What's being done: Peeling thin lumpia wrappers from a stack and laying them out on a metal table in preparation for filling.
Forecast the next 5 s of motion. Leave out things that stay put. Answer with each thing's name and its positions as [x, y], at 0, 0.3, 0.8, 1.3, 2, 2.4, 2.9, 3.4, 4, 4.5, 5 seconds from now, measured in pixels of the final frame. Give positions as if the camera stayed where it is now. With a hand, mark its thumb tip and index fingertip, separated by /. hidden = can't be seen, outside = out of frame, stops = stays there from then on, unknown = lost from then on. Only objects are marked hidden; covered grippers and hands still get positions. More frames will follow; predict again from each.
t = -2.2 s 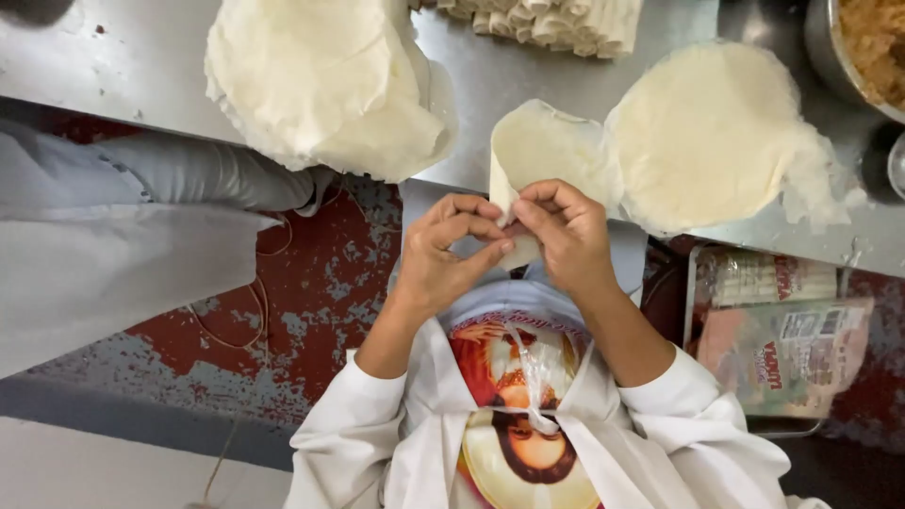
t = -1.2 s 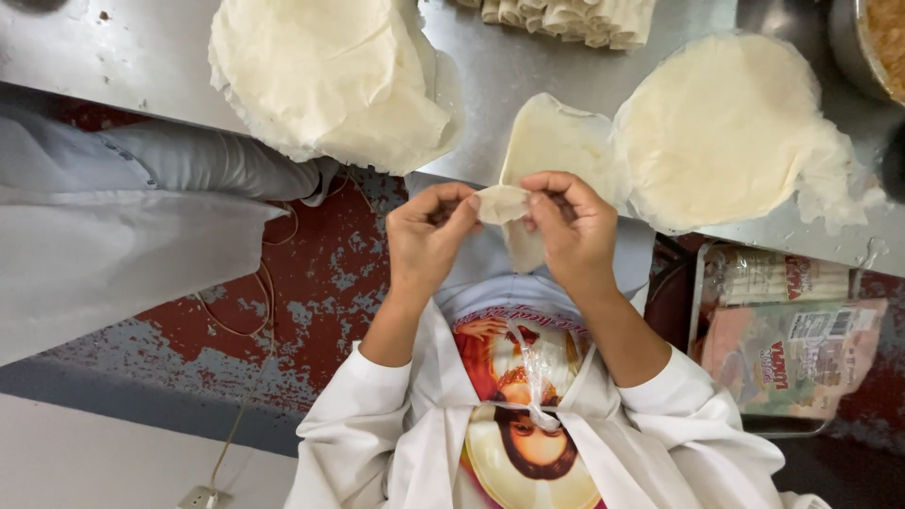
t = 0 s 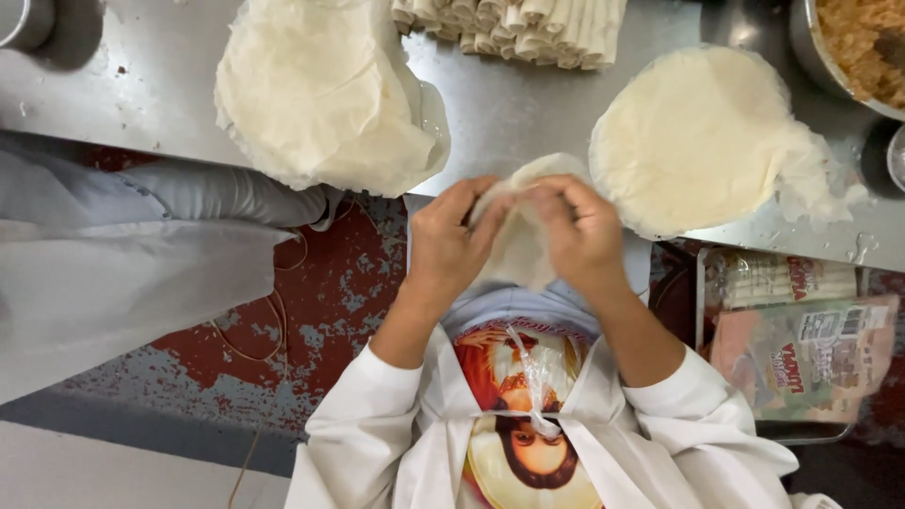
thin lumpia wrapper: [523, 226] [511, 193] [483, 167] [475, 161] [461, 164] [461, 164] [459, 165] [466, 171] [463, 181] [474, 192] [471, 209]
left hand: [509, 201]/[497, 188] [445, 158]/[443, 170] [414, 149]/[407, 141] [440, 239]/[432, 223] [442, 235]/[422, 220] [434, 233]/[423, 223] [431, 231]/[428, 218] [413, 222]/[421, 217] [436, 226]/[439, 215] [450, 215]/[446, 205] [405, 194]/[421, 198]
right hand: [538, 185]/[528, 190] [761, 151]/[766, 162] [598, 84]/[636, 19] [434, 233]/[426, 226] [447, 228]/[438, 217] [440, 220]/[434, 220] [427, 241]/[431, 217] [462, 212]/[465, 207] [449, 208]/[454, 201] [453, 215]/[455, 189] [527, 171]/[515, 180]

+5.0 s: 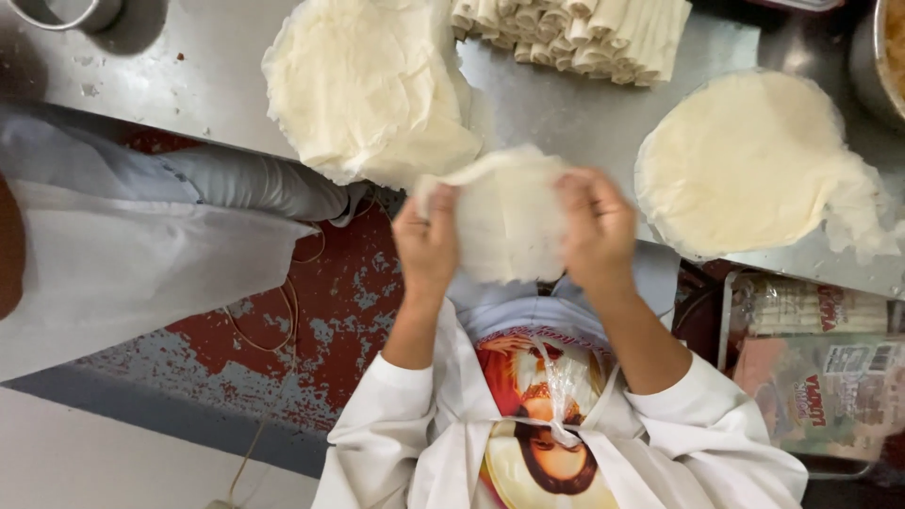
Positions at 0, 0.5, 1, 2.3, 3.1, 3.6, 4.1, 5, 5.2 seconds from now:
thin lumpia wrapper: [509, 215] [536, 210] [573, 173] hidden hidden hidden hidden hidden hidden
round stack of lumpia wrappers: [741, 164] [741, 164] [741, 164] [655, 178] [687, 187] [645, 218] [661, 195] [640, 147] [640, 147]
left hand: [444, 196]/[458, 201] [388, 181]/[400, 165] [590, 244]/[569, 187] [572, 192]/[567, 169] [602, 176]/[627, 130] [572, 163]/[584, 141] [606, 150]/[577, 156] [611, 201]/[613, 166] [642, 203]/[638, 174]
right hand: [570, 181]/[557, 189] [710, 164]/[706, 184] [600, 233]/[597, 197] [621, 217]/[607, 222] [595, 221]/[610, 192] [707, 220]/[704, 194] outside [675, 222]/[665, 196] [661, 209]/[663, 190]

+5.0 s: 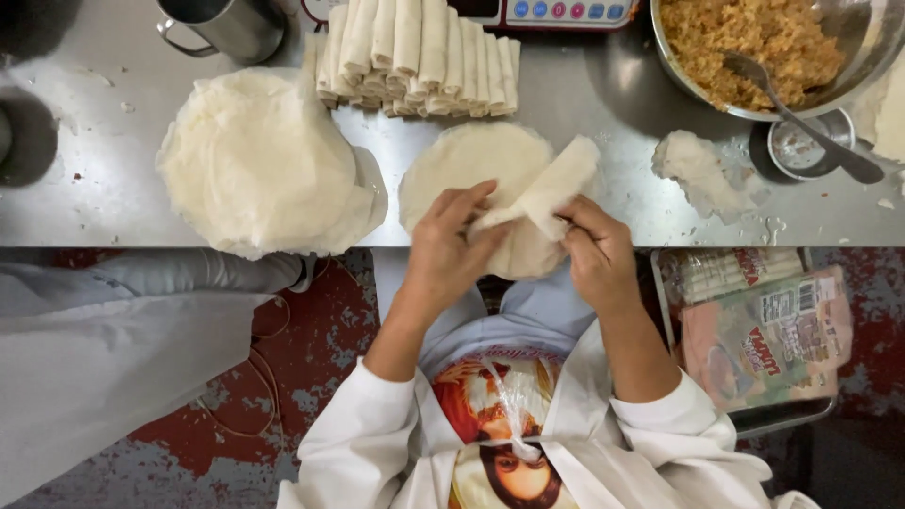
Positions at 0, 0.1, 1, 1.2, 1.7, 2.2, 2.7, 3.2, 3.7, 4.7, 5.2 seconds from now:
thin lumpia wrapper: [549, 194] [543, 200] [812, 233] [698, 222] [481, 200] [469, 214] [460, 220] [461, 225] [472, 217] [472, 221] [476, 229]
left hand: [500, 220]/[492, 190] [526, 216]/[516, 191] [434, 173]/[421, 139] [459, 204]/[475, 179] [481, 221]/[478, 213] [456, 228]/[457, 207] [466, 245]/[433, 198] [457, 242]/[422, 192] [443, 227]/[428, 198] [453, 234]/[463, 210] [385, 194]/[405, 193]
right hand: [559, 226]/[543, 206] [543, 218]/[540, 201] [784, 248]/[846, 192] [596, 173]/[555, 159] [479, 247]/[490, 211] [476, 238]/[479, 227] [472, 229]/[466, 220] [470, 234]/[470, 220] [503, 218]/[489, 201] [501, 214]/[493, 193] [536, 194]/[531, 185]

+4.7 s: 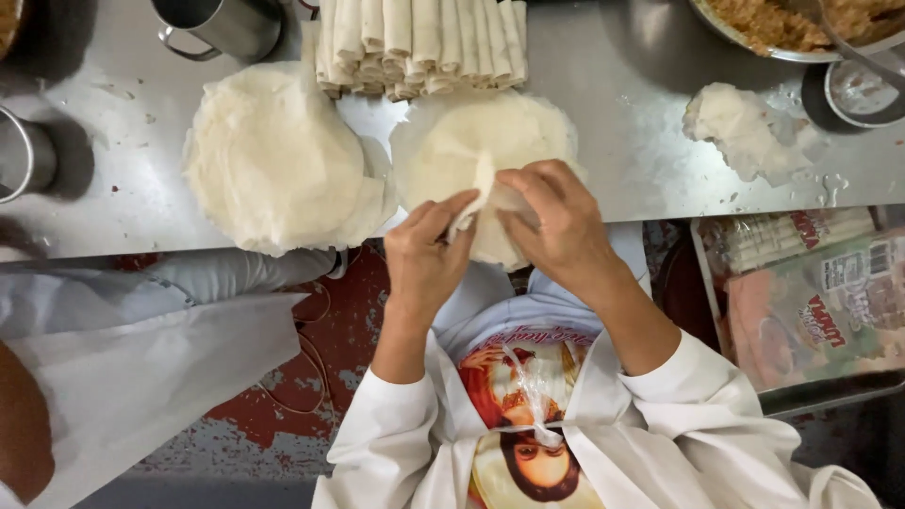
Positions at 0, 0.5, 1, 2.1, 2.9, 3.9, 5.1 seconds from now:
round stack of lumpia wrappers: [488, 148] [488, 148] [488, 148] [465, 187] [432, 189] stops
thin lumpia wrapper: [484, 205] [489, 214] [490, 183] hidden hidden hidden hidden
left hand: [466, 220]/[473, 195] [392, 185]/[414, 182] [462, 226]/[456, 211] [397, 241]/[413, 241] [452, 250]/[452, 243] [437, 244]/[435, 235] [446, 239]/[421, 218]
right hand: [513, 195]/[502, 175] [550, 170]/[545, 162] [554, 207]/[559, 172] [459, 260]/[460, 263] [457, 239]/[454, 240] [459, 236]/[457, 240] [457, 220]/[445, 220]

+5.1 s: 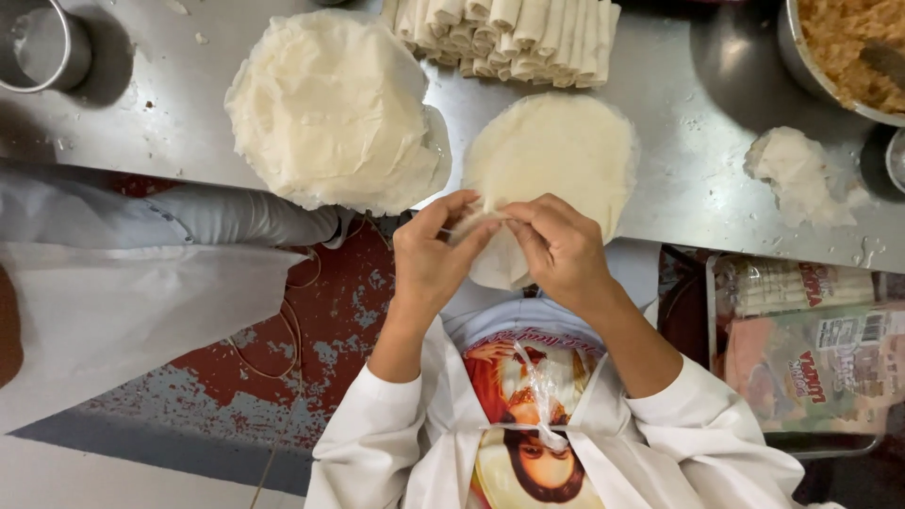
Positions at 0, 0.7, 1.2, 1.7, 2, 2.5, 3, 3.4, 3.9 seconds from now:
round stack of lumpia wrappers: [550, 167] [550, 167] [550, 167] [550, 167] [550, 167] [550, 167] [550, 167] [549, 212] [579, 207]
thin lumpia wrapper: [495, 240] [501, 232] [504, 233] [507, 215] [419, 218] [417, 154] [329, 118] stops
left hand: [493, 227]/[473, 201] [495, 221]/[492, 196] [460, 198]/[464, 194] [406, 175]/[430, 195] [332, 180]/[356, 180] [381, 170]/[348, 114] [470, 212]/[459, 164] [472, 216]/[478, 206] [529, 251]/[525, 241]
right hand: [513, 210]/[502, 207] [519, 216]/[509, 201] [553, 189]/[551, 186] [602, 179]/[589, 182] [704, 170]/[701, 162] [520, 274]/[526, 232] [544, 270]/[536, 234] [565, 277]/[548, 262] [548, 233]/[544, 236]

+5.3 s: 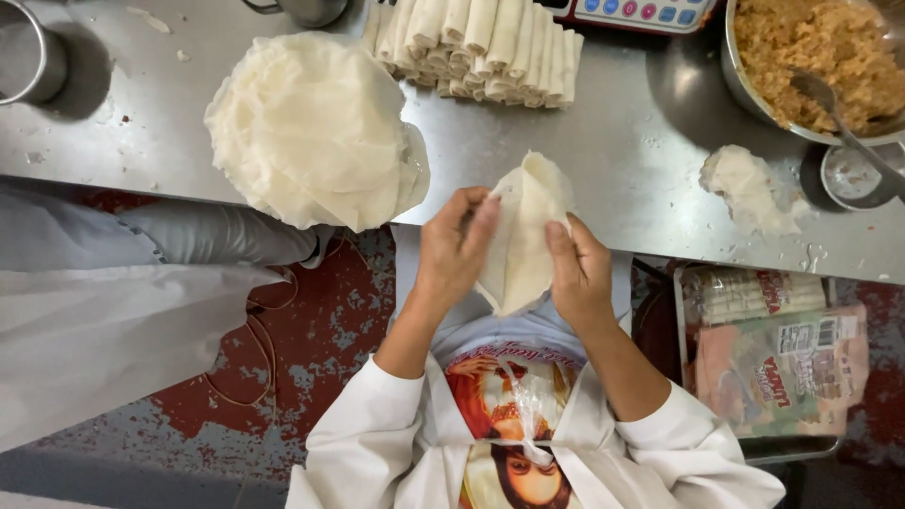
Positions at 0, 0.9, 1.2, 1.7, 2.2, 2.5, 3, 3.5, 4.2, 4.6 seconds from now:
round stack of lumpia wrappers: [526, 233] [537, 241] [551, 241] [559, 251] [570, 255] [564, 241] [564, 255] [632, 216] [427, 147] [404, 157]
left hand: [501, 213]/[496, 199] [514, 211]/[519, 213] [522, 219]/[509, 202] [537, 225]/[529, 211] [525, 204]/[526, 199] [543, 220]/[539, 212] [531, 213]/[521, 199] [476, 172]/[465, 199] [229, 69]/[195, 54] [353, 125]/[357, 85]
right hand: [556, 231]/[538, 244] [554, 222]/[568, 204] [582, 214]/[571, 218] [581, 228]/[569, 233] [601, 235]/[585, 236] [568, 241]/[583, 226] [598, 240]/[595, 238] [705, 207]/[703, 200] [502, 118]/[499, 107] [476, 135]/[469, 131]

